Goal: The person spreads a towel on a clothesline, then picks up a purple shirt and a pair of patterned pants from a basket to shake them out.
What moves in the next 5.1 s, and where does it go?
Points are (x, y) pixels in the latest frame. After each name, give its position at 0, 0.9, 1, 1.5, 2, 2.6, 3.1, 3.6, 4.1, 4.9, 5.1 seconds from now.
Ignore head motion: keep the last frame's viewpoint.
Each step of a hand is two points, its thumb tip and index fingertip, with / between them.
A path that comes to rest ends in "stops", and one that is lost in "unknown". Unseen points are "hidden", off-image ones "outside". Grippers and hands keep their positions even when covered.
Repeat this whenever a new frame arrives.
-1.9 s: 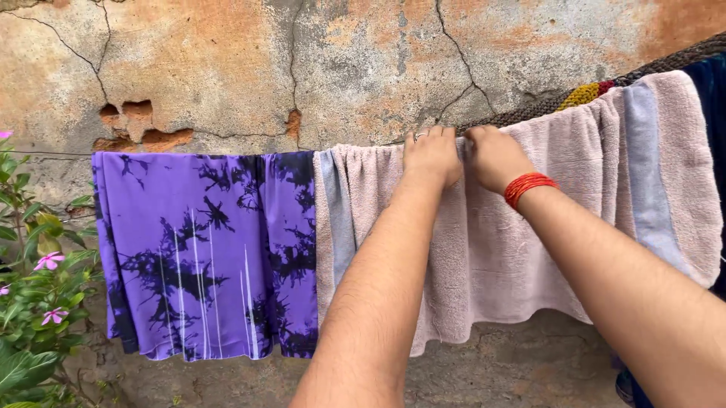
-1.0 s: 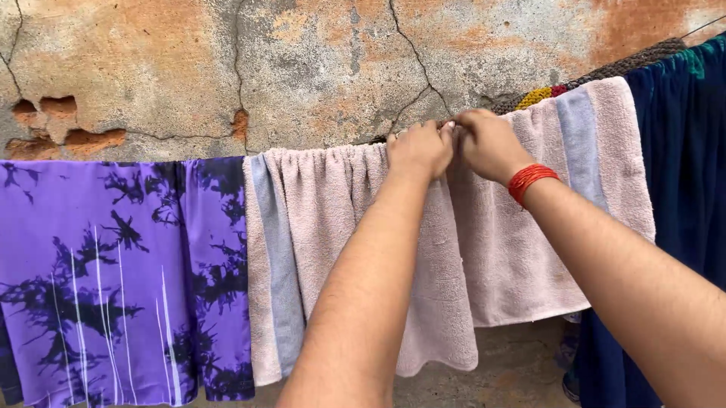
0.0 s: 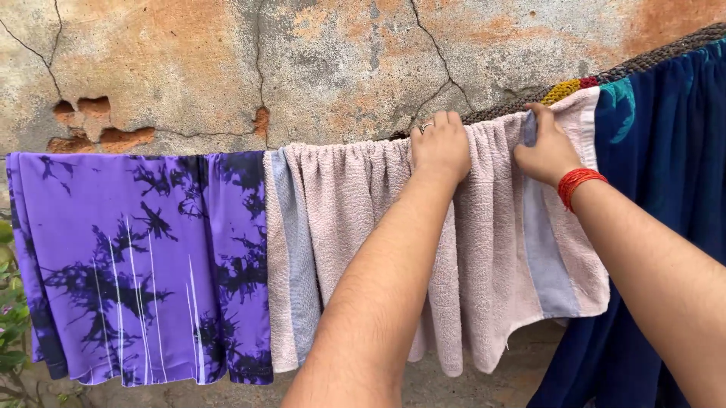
pink towel with blue-grey stripes: (442, 244) (413, 226) (415, 221) (413, 217) (379, 251) (379, 251) (379, 251) (379, 251) hidden hidden hidden
navy blue cloth with teal pattern: (669, 187) (723, 192) outside outside outside outside outside hidden hidden hidden hidden
left hand: (451, 146)/(448, 121) (496, 129)/(468, 114) (497, 131)/(472, 113) (512, 136)/(499, 111) (525, 157)/(505, 116) (386, 211)/(365, 163) (213, 238)/(183, 189) (83, 286)/(33, 236) outside unknown
right hand: (519, 148)/(533, 102) (551, 125)/(586, 103) (546, 129)/(578, 114) (546, 138)/(585, 106) (562, 139)/(597, 102) (398, 193)/(430, 155) (227, 234)/(262, 192) (89, 281)/(133, 227) outside unknown

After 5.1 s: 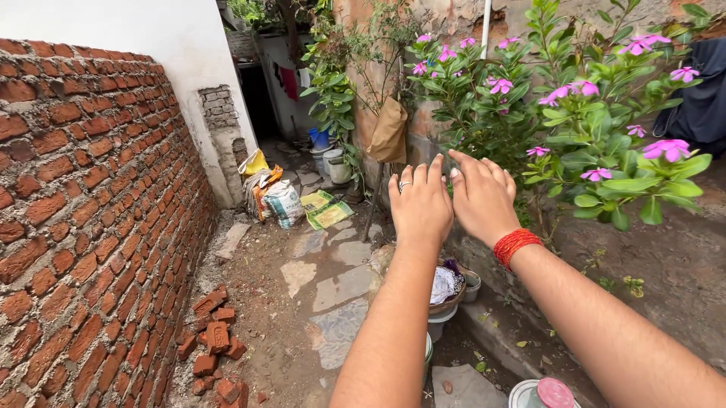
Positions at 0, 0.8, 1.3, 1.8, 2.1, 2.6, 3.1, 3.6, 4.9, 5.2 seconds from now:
white floral-patterned pants: (442, 283) (442, 283) (442, 283) (442, 283) (442, 283) (442, 283) (442, 283) (442, 283) (438, 310) (437, 307)
left hand: (442, 181)/(436, 155) (405, 184)/(395, 169) (403, 185)/(396, 172) (396, 171)/(392, 160) (399, 179)/(395, 171) (407, 194)/(404, 189) (413, 218)/(410, 214) (430, 266)/(426, 263) (434, 333)/(423, 320) (431, 322)/(425, 318)
right hand: (456, 174)/(453, 153) (414, 173)/(413, 161) (408, 181)/(408, 172) (401, 171)/(404, 165) (403, 180)/(408, 174) (409, 196)/(413, 191) (415, 220)/(420, 216) (431, 266)/(437, 264) (435, 342)/(446, 332) (438, 346)/(443, 335)

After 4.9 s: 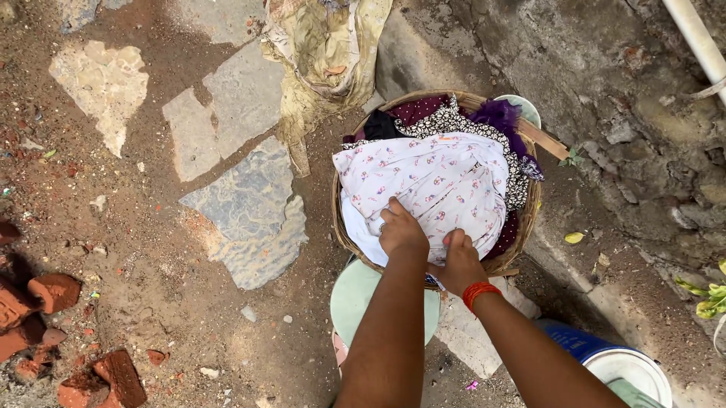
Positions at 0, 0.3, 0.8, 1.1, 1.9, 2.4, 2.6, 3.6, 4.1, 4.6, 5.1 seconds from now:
white floral-patterned pants: (431, 187) (432, 186) (473, 189) (438, 140) hidden hidden hidden hidden hidden hidden hidden
left hand: (418, 238)/(391, 204) (415, 219)/(399, 209) (467, 164)/(450, 142) (506, 166)/(514, 111) outside unknown
right hand: (424, 268)/(449, 241) (434, 279)/(443, 250) (520, 206)/(521, 204) (548, 80)/(555, 95) unknown

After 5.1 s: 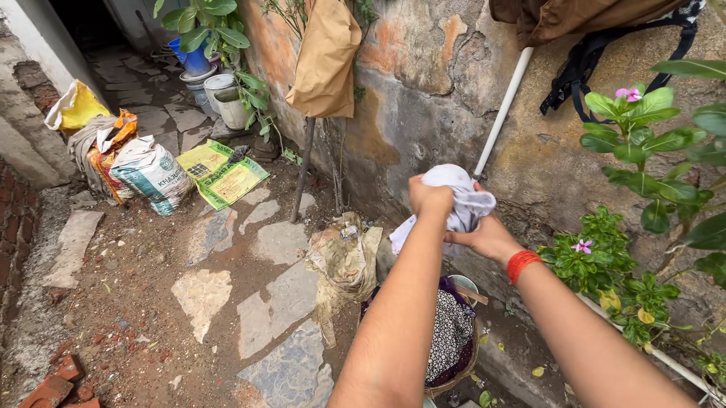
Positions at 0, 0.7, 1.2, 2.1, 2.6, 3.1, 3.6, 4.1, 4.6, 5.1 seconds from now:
white floral-patterned pants: (457, 198) (437, 217) (432, 220) (442, 215) (434, 237) (431, 243) (423, 241) (408, 235) (379, 206) (394, 210)
left hand: (443, 188)/(425, 175) (444, 254)/(442, 238) (446, 250)/(445, 252) (399, 211)/(426, 231) (447, 278)/(432, 267) (411, 261)/(410, 249) (434, 282)/(406, 247) (391, 189)/(405, 187) (345, 181)/(345, 192) (356, 175)/(353, 180)
right hand: (443, 235)/(472, 194) (446, 189)/(435, 191) (437, 174)/(424, 176) (460, 166)/(450, 178) (417, 198)/(417, 200) (430, 215)/(432, 214) (419, 201)/(421, 200) (395, 177)/(431, 178) (386, 183)/(399, 175) (398, 201)/(400, 216)

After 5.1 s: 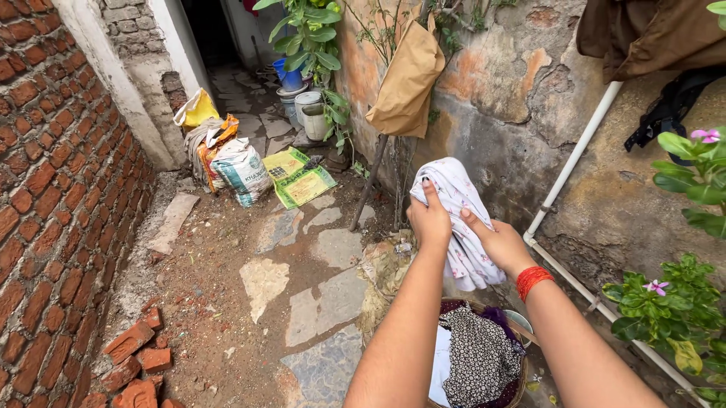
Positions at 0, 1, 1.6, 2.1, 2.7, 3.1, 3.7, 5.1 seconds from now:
white floral-patterned pants: (459, 221) (441, 241) (461, 262) (456, 244) (448, 254) (462, 251) (454, 238) (467, 244)
left hand: (428, 182)/(423, 187) (431, 173)/(446, 181) (416, 144)/(430, 155) (392, 147)/(395, 164) (406, 177)/(390, 169) (408, 167)/(392, 173) (450, 171)/(438, 160) (446, 178)/(427, 181)
right hand: (466, 211)/(464, 228) (455, 215)/(479, 184) (464, 218)/(471, 214) (474, 189)/(489, 180) (469, 159)/(481, 170) (485, 143)/(468, 160) (483, 175)/(501, 162) (526, 151)/(536, 151)

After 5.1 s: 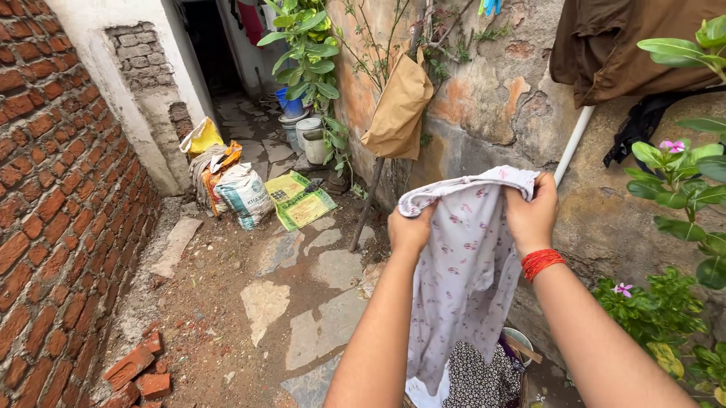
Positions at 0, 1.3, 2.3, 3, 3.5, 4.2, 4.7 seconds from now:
white floral-patterned pants: (459, 266) (471, 268) (466, 264) (459, 280) (457, 286) (451, 302) (442, 307)
left hand: (438, 203)/(420, 206) (422, 219)/(408, 215) (415, 213)/(425, 214) (403, 224)/(412, 221) (408, 223)/(398, 213) (393, 235)/(381, 228) (382, 245)/(378, 241)
right hand: (511, 177)/(521, 178) (530, 187)/(561, 176) (522, 194)/(524, 195) (499, 224)/(510, 206) (507, 229)/(507, 223) (503, 232)/(500, 231) (518, 221)/(512, 216)

